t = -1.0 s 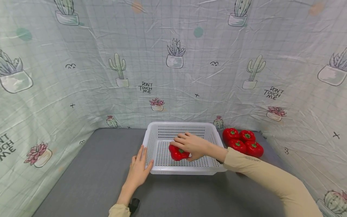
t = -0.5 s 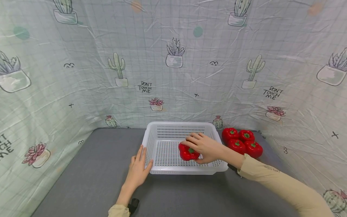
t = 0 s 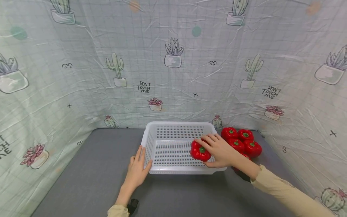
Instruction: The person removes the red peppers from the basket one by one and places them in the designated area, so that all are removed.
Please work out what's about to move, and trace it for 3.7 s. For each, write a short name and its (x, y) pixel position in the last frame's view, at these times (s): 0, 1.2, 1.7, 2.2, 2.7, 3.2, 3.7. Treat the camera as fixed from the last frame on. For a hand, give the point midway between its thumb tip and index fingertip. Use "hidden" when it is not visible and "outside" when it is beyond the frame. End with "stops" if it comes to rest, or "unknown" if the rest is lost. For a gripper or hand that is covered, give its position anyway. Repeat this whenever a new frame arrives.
red bell pepper: (201, 151) (226, 151) (241, 155) (254, 154) (262, 153) (263, 156) (259, 159)
right hand: (199, 153) (226, 154) (242, 157) (256, 155) (264, 151) (264, 153) (259, 159)

